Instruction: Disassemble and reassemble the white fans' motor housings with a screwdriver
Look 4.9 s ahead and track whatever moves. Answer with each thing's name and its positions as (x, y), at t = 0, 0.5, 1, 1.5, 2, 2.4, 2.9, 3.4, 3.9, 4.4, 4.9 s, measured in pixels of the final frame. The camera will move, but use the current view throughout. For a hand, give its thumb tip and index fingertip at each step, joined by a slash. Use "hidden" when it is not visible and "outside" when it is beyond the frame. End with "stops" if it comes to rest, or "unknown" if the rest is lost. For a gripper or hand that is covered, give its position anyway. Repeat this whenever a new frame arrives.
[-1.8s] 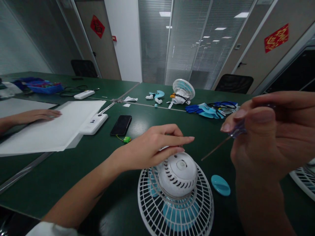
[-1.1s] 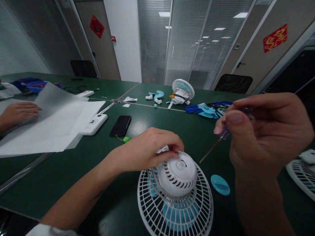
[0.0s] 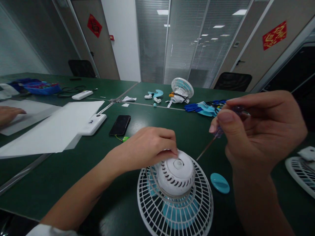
purple-handled screwdriver: (219, 133) (220, 134) (197, 140) (188, 143) (189, 141) (187, 142) (187, 140) (184, 140) (188, 134) (190, 136) (241, 132)
left hand: (175, 155)/(177, 158) (170, 166)/(173, 168) (171, 187)/(176, 150) (170, 186)/(176, 150) (168, 184)/(173, 154) (168, 184)/(171, 164) (167, 183)/(170, 162) (168, 182)/(168, 164) (177, 158)/(177, 160) (175, 159)/(173, 159) (176, 158)/(169, 162)
right hand: (213, 111)/(226, 105) (214, 111)/(230, 105) (196, 127)/(211, 120) (181, 132)/(195, 123) (186, 128)/(199, 120) (183, 130)/(194, 123) (187, 126)/(197, 120) (179, 127)/(185, 118) (177, 132)/(187, 118) (174, 133)/(181, 121) unknown

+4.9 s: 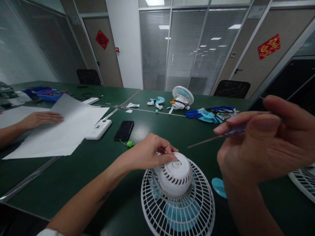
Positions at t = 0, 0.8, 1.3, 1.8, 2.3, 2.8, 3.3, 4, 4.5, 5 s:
purple-handled screwdriver: (227, 134) (231, 189) (235, 178) (197, 156) (200, 158) (199, 157) (195, 156) (196, 168) (202, 158) (201, 157)
white fan with blue blades: (177, 193) (175, 195) (177, 194) (182, 192) (183, 193) (185, 193) (184, 193) stops
round light-blue knob: (220, 187) (220, 185) (220, 174) (178, 165) (179, 164) (178, 164) (178, 165) (175, 165) (179, 165) (181, 165)
left hand: (178, 160)/(172, 163) (181, 155)/(192, 158) (183, 156)/(194, 157) (174, 201)/(185, 136) (181, 200)/(189, 141) (179, 201)/(190, 145) (181, 197)/(192, 149) (180, 199)/(188, 146) (181, 197)/(194, 144) (181, 197)/(193, 150)
right hand: (247, 113)/(257, 102) (215, 186)/(217, 173) (214, 177)/(212, 168) (179, 183)/(173, 154) (185, 182)/(176, 157) (180, 188)/(183, 160) (177, 168)/(188, 163) (181, 164)/(178, 159) (184, 177)/(174, 158) (180, 168)/(185, 163)

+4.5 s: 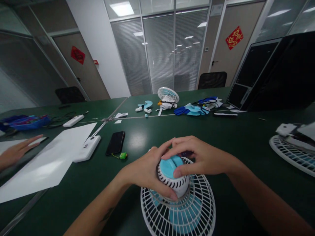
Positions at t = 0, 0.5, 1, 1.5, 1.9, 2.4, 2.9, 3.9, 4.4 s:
purple-handled screwdriver: (188, 155) (187, 154) (192, 154) (190, 159) (192, 158) (187, 153) (192, 150) (215, 162) hidden
white fan with blue blades: (177, 196) (176, 195) (177, 196) (178, 197) (177, 196) (176, 195) (176, 196) (188, 197) (209, 187)
round light-blue knob: (171, 166) (172, 165) (173, 166) (173, 169) (174, 166) (173, 163) (174, 164) (177, 164) (210, 151)
left hand: (176, 199)/(181, 141) (176, 199)/(181, 148) (183, 181)/(184, 159) (185, 175)/(185, 165) (185, 174)/(183, 160) (185, 174)/(183, 158) (188, 176)/(186, 156) (158, 160)/(169, 138) (179, 169)/(180, 146)
right hand: (173, 179)/(162, 161) (169, 170)/(174, 163) (170, 166)/(176, 163) (172, 163)/(185, 167) (176, 167)/(164, 163) (172, 172)/(169, 161) (176, 168)/(173, 151) (173, 205)/(166, 152) (204, 179)/(206, 139)

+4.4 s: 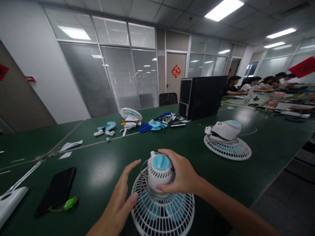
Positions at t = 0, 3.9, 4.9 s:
white fan with blue blades: hidden (190, 148) (195, 134)
right hand: (159, 189)/(158, 152) (187, 148)/(187, 142) (190, 116)/(194, 116)

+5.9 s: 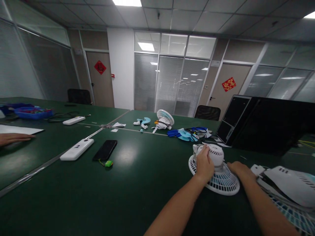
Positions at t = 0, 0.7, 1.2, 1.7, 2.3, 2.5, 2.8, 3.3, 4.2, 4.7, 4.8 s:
purple-handled screwdriver: hidden (230, 186) (238, 186) (208, 181) (173, 175) (162, 164) (169, 162) hidden hidden (193, 144) (190, 146)
white fan with blue blades: (214, 168) (212, 167) (212, 167) (212, 167) (212, 167) (212, 167) (212, 167) (212, 167) (151, 202) (154, 198) (154, 198)
round light-blue knob: outside outside outside (214, 202) (159, 171) (155, 166) (151, 160) stops
left hand: (209, 155)/(211, 146) (210, 174)/(216, 167) outside outside (147, 167)/(158, 154) (144, 162)/(153, 149) (145, 162)/(155, 156) (153, 163)/(154, 156) (149, 154)/(149, 149) (147, 154)/(149, 151) (143, 164)/(144, 159)
right hand: (227, 162)/(232, 163) (222, 178)/(226, 180) (231, 181)/(234, 180) unknown

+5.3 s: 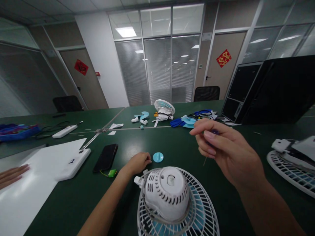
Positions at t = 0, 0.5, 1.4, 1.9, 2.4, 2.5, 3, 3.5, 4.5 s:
purple-handled screwdriver: (212, 140) (208, 141) (206, 153) (186, 142) (163, 153) (164, 154) (163, 155) (162, 160) (157, 163)
left hand: (151, 161)/(150, 162) (164, 173)/(170, 179) (162, 173)/(167, 178) (166, 214)/(168, 165) (167, 207)/(169, 171) (167, 208)/(169, 173) (167, 206)/(170, 172) (168, 207)/(170, 170) (166, 176)/(167, 178)
right hand: (200, 132)/(193, 134) (194, 137)/(182, 137) (197, 138)/(185, 134) (195, 129)/(183, 125) (162, 142)/(156, 134) (161, 145)/(155, 136) (160, 148)/(155, 138) (163, 154)/(150, 141) (155, 163)/(139, 154)

